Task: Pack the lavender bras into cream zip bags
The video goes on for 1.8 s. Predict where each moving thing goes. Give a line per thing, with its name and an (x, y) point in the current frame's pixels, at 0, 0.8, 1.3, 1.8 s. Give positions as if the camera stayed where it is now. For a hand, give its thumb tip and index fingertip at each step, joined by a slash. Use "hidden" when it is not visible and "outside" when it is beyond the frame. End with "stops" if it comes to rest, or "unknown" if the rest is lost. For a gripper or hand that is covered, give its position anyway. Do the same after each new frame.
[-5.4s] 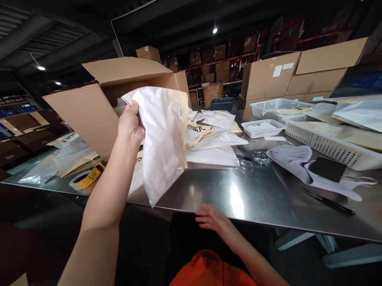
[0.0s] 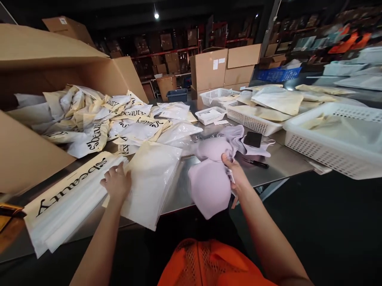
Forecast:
cream zip bag with label: (149, 181) (172, 166) stops
lavender bra with tags: (211, 176) (170, 189) stops
clear plastic wrap: hidden (165, 202) (184, 183) (199, 174)
left hand: (130, 168)/(125, 164) (173, 221)/(177, 221) (172, 196)/(174, 194) (165, 198)/(164, 185)
right hand: (219, 153)/(218, 156) (177, 204)/(171, 192) (190, 180)/(192, 179) (205, 171)/(212, 174)

